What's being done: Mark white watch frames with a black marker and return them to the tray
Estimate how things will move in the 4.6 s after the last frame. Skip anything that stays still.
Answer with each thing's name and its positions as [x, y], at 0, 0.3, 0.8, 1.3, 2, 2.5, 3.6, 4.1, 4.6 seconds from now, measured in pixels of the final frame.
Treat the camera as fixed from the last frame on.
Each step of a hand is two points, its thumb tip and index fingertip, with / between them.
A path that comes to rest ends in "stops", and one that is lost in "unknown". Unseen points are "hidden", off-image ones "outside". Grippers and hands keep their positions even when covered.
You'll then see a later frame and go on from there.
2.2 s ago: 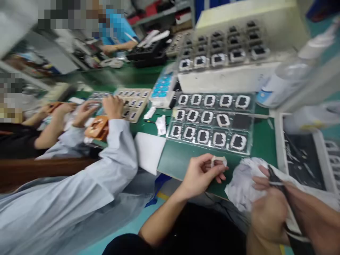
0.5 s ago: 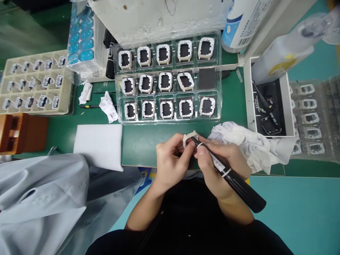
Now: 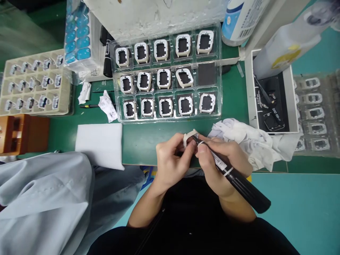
black marker: [233, 176] [235, 178] [233, 178] [232, 180] [234, 176] [236, 180] [234, 175] [238, 176] [247, 177]
white watch frame: [191, 138] [192, 139] [191, 138] [192, 138] [192, 138] [193, 140] [192, 138] [194, 138] [178, 134]
left hand: [195, 142]/[191, 150] [196, 143]/[190, 152] [198, 143]/[192, 151] [200, 142]/[191, 151] [204, 143]/[192, 151] [199, 144]/[192, 152] [206, 143]/[194, 149] [206, 142]/[192, 149] [189, 134]/[184, 134]
right hand: [197, 147]/[202, 146] [199, 147]/[202, 148] [200, 147]/[203, 151] [200, 147]/[203, 150] [200, 148]/[204, 148] [200, 147]/[204, 149] [201, 145]/[205, 148] [204, 148]/[207, 148] [218, 145]/[222, 150]

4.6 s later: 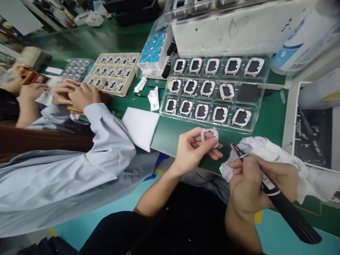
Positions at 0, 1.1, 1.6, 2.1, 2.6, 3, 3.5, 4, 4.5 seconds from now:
black marker: [274, 194] [282, 199] [266, 192] [265, 193] [271, 197] [273, 198] [262, 192] [249, 186] [250, 186]
white watch frame: [210, 137] [236, 92] [249, 88] [248, 93] stops
white watch frame: [180, 66] [180, 66] [180, 66] [180, 66] [182, 66] [183, 64] [212, 142] [213, 144] [214, 145]
left hand: [225, 138]/[213, 139] [245, 99]/[237, 106] [254, 90]/[250, 88] [220, 95]/[224, 100] [181, 64]/[182, 64] [183, 71]/[180, 69] [227, 149]/[216, 148] [219, 148]/[214, 153] [218, 148]/[213, 155]
right hand: [247, 156]/[249, 163] [254, 163]/[256, 167] [248, 160]/[249, 162] [246, 161]/[247, 163] [248, 161]/[250, 165] [248, 161]/[251, 165] unknown

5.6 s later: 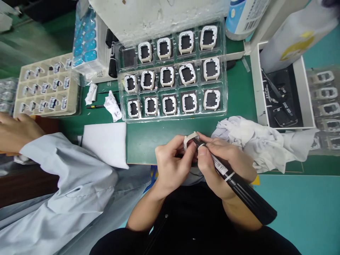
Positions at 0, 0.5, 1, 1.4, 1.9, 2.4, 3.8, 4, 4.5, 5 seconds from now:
black marker: [235, 180] [236, 182] [233, 182] [239, 178] [240, 176] [237, 182] [242, 190] [237, 191] [238, 188] [239, 186]
left hand: [201, 142]/[192, 151] [201, 142]/[193, 152] [200, 143]/[191, 153] [207, 142]/[195, 147] [202, 142]/[194, 151] [197, 143]/[195, 154] [207, 144]/[196, 148] [201, 142]/[196, 147] [203, 141]/[196, 149] [204, 143]/[196, 151]
right hand: [197, 149]/[198, 151] [197, 148]/[198, 153] [197, 149]/[198, 155] [200, 146]/[204, 153] [203, 145]/[205, 150] [202, 147]/[204, 152] [202, 155]/[201, 162] [200, 155]/[200, 164] [202, 151]/[202, 159] [202, 149]/[203, 160]

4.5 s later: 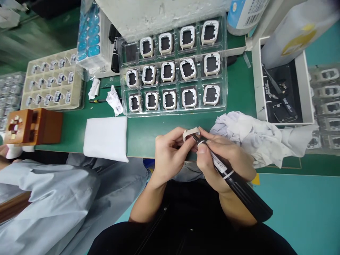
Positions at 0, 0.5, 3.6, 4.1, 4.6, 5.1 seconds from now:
black marker: [233, 178] [234, 177] hidden hidden [256, 181] [235, 171]
white watch frame: [191, 135] [192, 136] hidden hidden [130, 52] [130, 52]
white watch frame: [147, 47] [147, 47] [147, 47] [152, 43] [167, 124] [189, 134]
left hand: [201, 136]/[194, 143] [202, 137]/[195, 146] [147, 40]/[133, 31] [155, 45]/[150, 42] [179, 116]/[178, 117] [196, 135]/[191, 145]

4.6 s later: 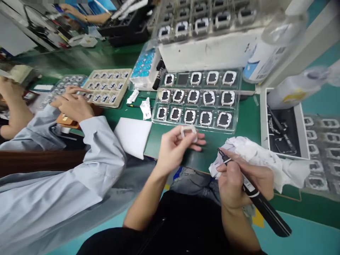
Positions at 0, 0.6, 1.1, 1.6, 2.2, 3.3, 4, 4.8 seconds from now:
black marker: [255, 196] [238, 179] [237, 179] [232, 186] [236, 183] [239, 181] [238, 181] [243, 189]
white watch frame: [189, 134] [201, 146] stops
left hand: [200, 129]/[196, 131] [207, 148]/[202, 156] [205, 148]/[201, 157] [205, 151]/[202, 158] [207, 149]/[201, 160] [217, 148]/[205, 156] [210, 150]/[202, 160] [219, 152]/[207, 154]
right hand: [225, 162]/[225, 164] [208, 154]/[211, 152] [209, 153]/[213, 153] [208, 154]/[207, 156] [210, 153]/[211, 153] [211, 153]/[215, 154] [212, 152]/[214, 155] [212, 158]/[212, 161]

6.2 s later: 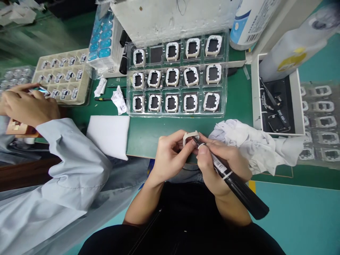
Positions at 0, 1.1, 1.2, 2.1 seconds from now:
black marker: [231, 178] [240, 187] [250, 185] [240, 180]
white watch frame: [191, 139] [187, 137] [178, 125] hidden
left hand: [200, 141]/[194, 149] [202, 141]/[193, 143] [193, 124]/[186, 126] [166, 46]/[161, 51]
right hand: [200, 144]/[202, 147] [204, 153]/[204, 158] [214, 151]/[212, 158] [211, 151]/[215, 154]

